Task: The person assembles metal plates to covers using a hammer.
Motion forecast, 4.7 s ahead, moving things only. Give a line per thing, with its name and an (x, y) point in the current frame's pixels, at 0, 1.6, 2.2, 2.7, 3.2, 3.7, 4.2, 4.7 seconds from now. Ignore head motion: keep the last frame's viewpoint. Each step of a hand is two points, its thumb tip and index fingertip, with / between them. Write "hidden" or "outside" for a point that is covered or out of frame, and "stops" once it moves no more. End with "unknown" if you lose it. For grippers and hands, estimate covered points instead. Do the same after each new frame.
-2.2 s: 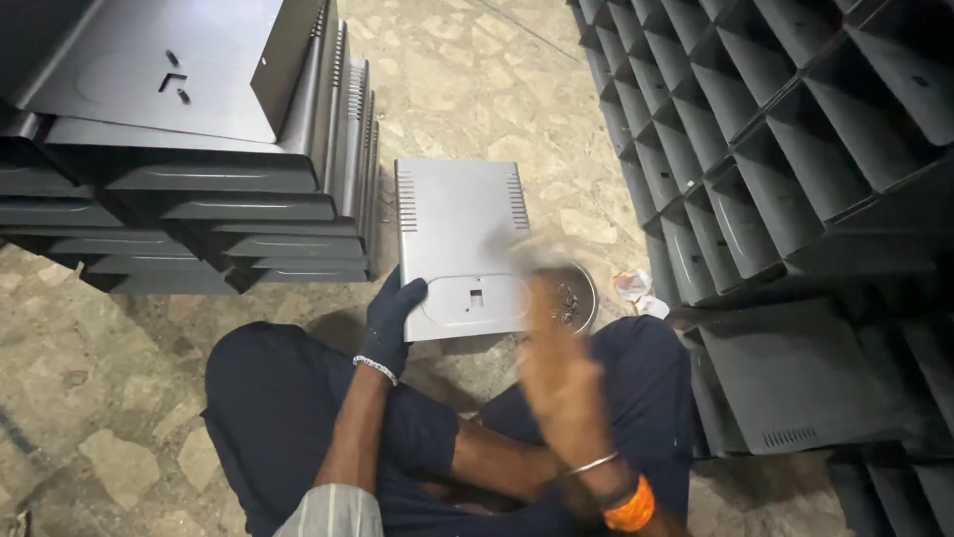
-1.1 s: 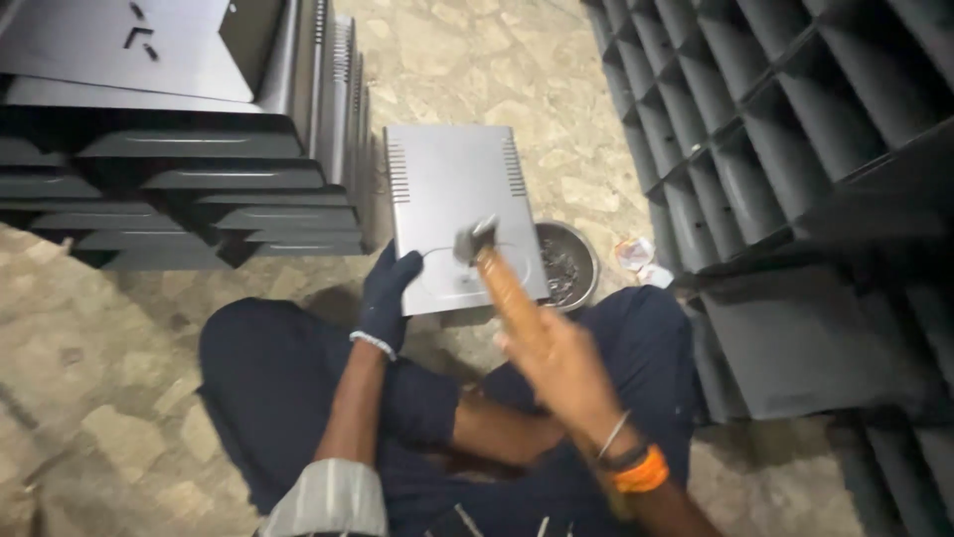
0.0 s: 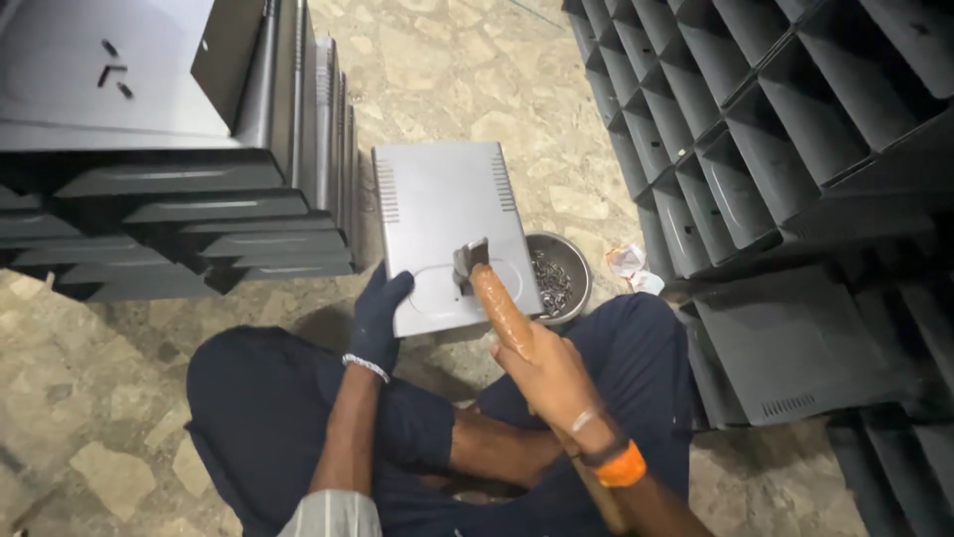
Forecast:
wooden-handled hammer: (517, 340) (619, 270) stops
grey vented metal cover: (452, 236) (461, 44) outside (155, 95) stops
left hand: (405, 277)/(401, 252) (477, 187)/(459, 142) (160, 26)/(180, 17) (252, 140)/(234, 123) (414, 265)/(413, 251) (437, 289)/(432, 280) stops
right hand: (495, 343)/(505, 325) (539, 134)/(530, 114) (243, 22)/outside (351, 68)/(348, 44) (530, 277)/(528, 268) (529, 293)/(531, 287) (550, 271)/(546, 270) (558, 271)/(552, 271)

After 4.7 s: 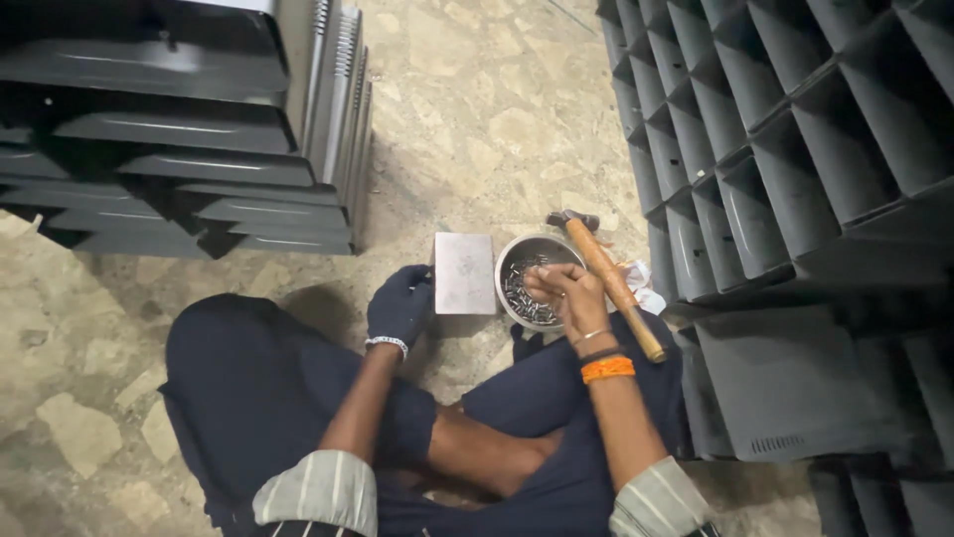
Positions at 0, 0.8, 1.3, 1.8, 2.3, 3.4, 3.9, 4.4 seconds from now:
small metal pin: hidden hidden hidden hidden (466, 299) (450, 309) stops
small metal pin: hidden hidden hidden hidden hidden (485, 276) (467, 268) (465, 267)
right hand: (551, 272)/(545, 271) (532, 304)/(534, 300) (539, 301)/(536, 298) (532, 284)/(537, 281) (469, 290)/(471, 287) (489, 275)/(489, 269) (469, 273)/(472, 246) (491, 281)/(493, 260)

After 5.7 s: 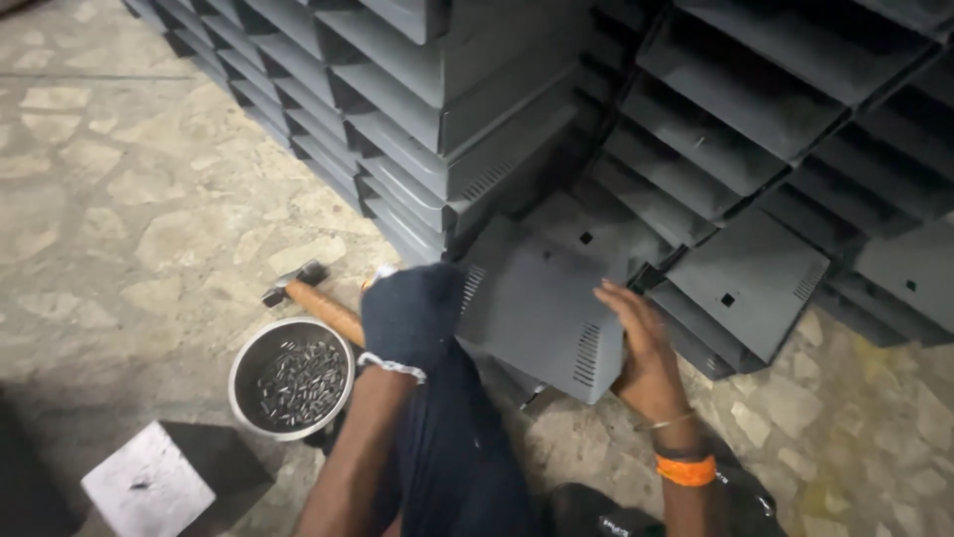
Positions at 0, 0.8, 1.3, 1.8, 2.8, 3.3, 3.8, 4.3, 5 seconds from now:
grey vented metal cover: (540, 310) outside outside (56, 484) (53, 487) (43, 490) (25, 491) (43, 481) (53, 478)
left hand: (455, 285)/(454, 283) outside outside outside/(66, 519) outside/(53, 510) outside/(58, 517) outside/(34, 517) outside/(58, 507) outside/(65, 505)
right hand: (583, 362)/(591, 293) (9, 360)/(2, 272) (172, 479)/(181, 417) (202, 501)/(212, 431) (209, 489)/(216, 428) (195, 483)/(201, 428) (194, 473)/(203, 414) (195, 473)/(198, 415) (210, 474)/(214, 413)

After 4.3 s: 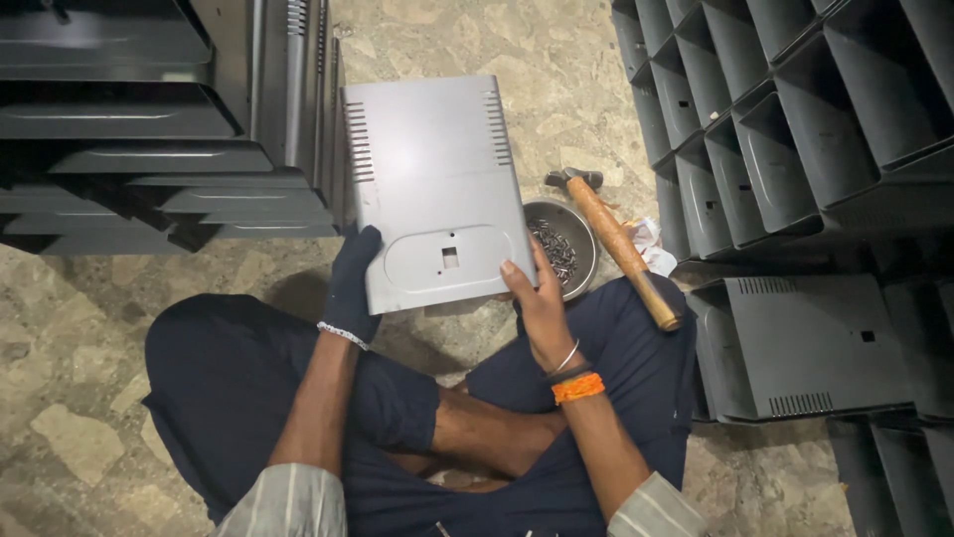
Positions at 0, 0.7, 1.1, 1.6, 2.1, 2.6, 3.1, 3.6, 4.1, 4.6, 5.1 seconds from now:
wooden-handled hammer: (619, 248) (619, 248) (619, 248) (611, 233) (604, 271) (527, 318) (516, 332) (592, 309) (629, 327) (518, 339) (564, 287)
grey vented metal cover: (437, 194) (443, 197) (445, 196) (439, 200) (441, 211) stops
right hand: (505, 265)/(515, 228) (509, 273)/(521, 236) (511, 271)/(521, 236) (590, 216)/(611, 201) (577, 250)/(588, 256) (503, 343)/(516, 327) (490, 344)/(506, 334) (529, 331)/(540, 314) (543, 327)/(557, 306) (488, 354)/(501, 337) (516, 288)/(531, 277)

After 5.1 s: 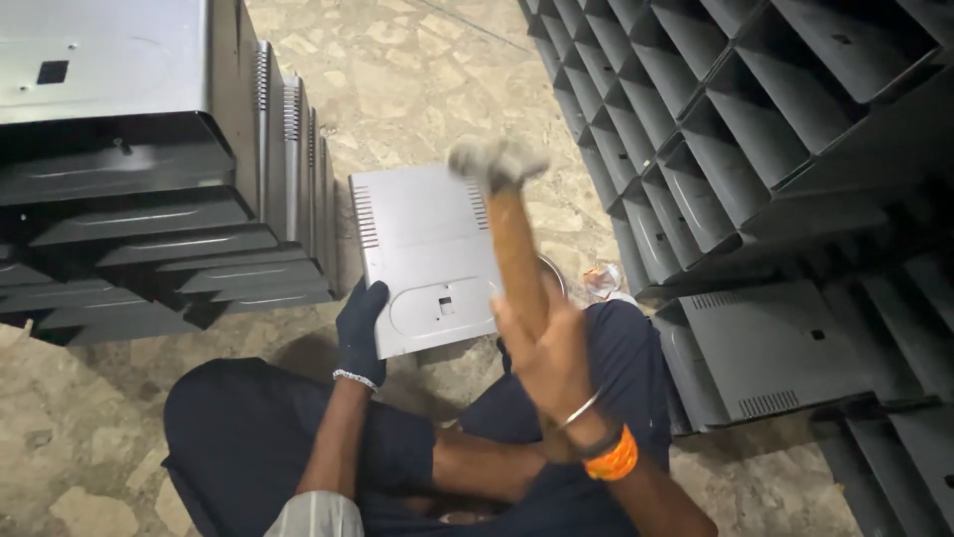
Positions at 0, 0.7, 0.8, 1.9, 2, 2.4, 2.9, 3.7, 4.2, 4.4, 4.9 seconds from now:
wooden-handled hammer: (525, 291) (518, 356) (527, 318) (581, 267) stops
grey vented metal cover: (426, 260) (428, 256) (427, 253) (433, 265) (436, 261) (453, 240) (395, 7) (78, 20) stops
left hand: (379, 288)/(380, 268) (380, 287)/(380, 267) (379, 287)/(378, 266) (377, 296)/(385, 278) (378, 295)/(387, 279) (363, 281)/(386, 247) (404, 116)/(409, 93) (235, 85)/(180, 38) (396, 280)/(393, 264) (411, 305)/(405, 292) (410, 298)/(402, 278)
right hand: (493, 304)/(506, 296) (495, 355)/(500, 356) (500, 331)/(512, 340) (574, 269)/(576, 249) (556, 267)/(560, 254) (516, 290)/(509, 275) (464, 95)/(440, 55) (265, 57)/(250, 36) (502, 290)/(503, 276) (500, 315)/(505, 287) (509, 297)/(510, 293)

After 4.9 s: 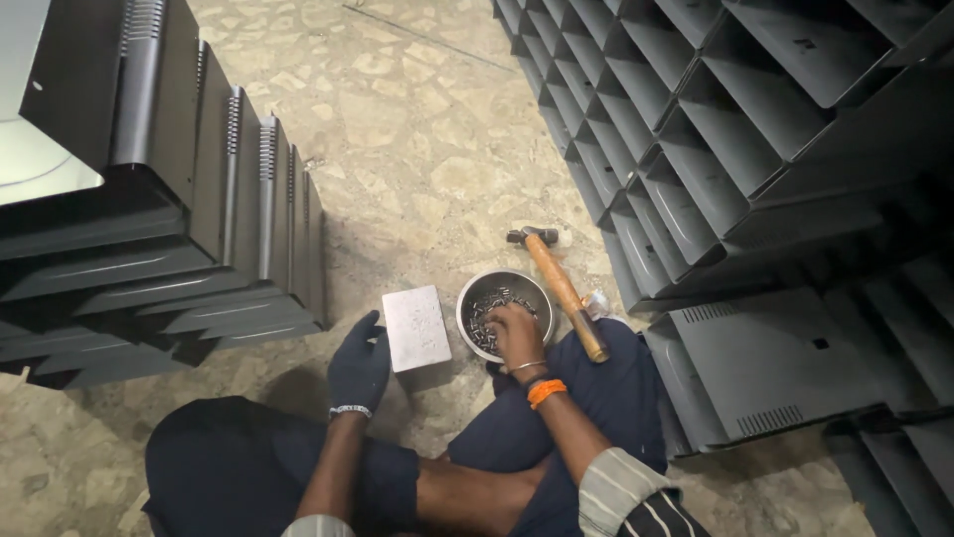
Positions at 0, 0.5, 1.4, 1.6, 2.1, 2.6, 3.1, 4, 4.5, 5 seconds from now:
grey vented metal cover: (765, 362) (765, 362) (765, 362) (765, 362) (765, 362) (765, 362) (765, 362) (765, 362) (766, 343) (863, 246)
small metal pin: hidden hidden hidden hidden (430, 342) (412, 326) (406, 327) (426, 317) (426, 317) hidden
left hand: (384, 335)/(376, 315) (384, 337)/(369, 313) (380, 340)/(367, 313) (381, 340)/(369, 313) (380, 341)/(370, 315) (380, 342)/(370, 314) (381, 342)/(370, 314) (377, 281)/(368, 253) (664, 336)/(662, 313) (706, 372)/(721, 341)
right hand: (488, 326)/(490, 322) (494, 303)/(491, 302) (404, 366)/(396, 361) (397, 366)/(386, 353) (431, 349)/(427, 319) (424, 323)/(418, 317) (410, 333)/(410, 316) (601, 318)/(603, 311) (673, 381)/(722, 352) (786, 300)/(791, 303)

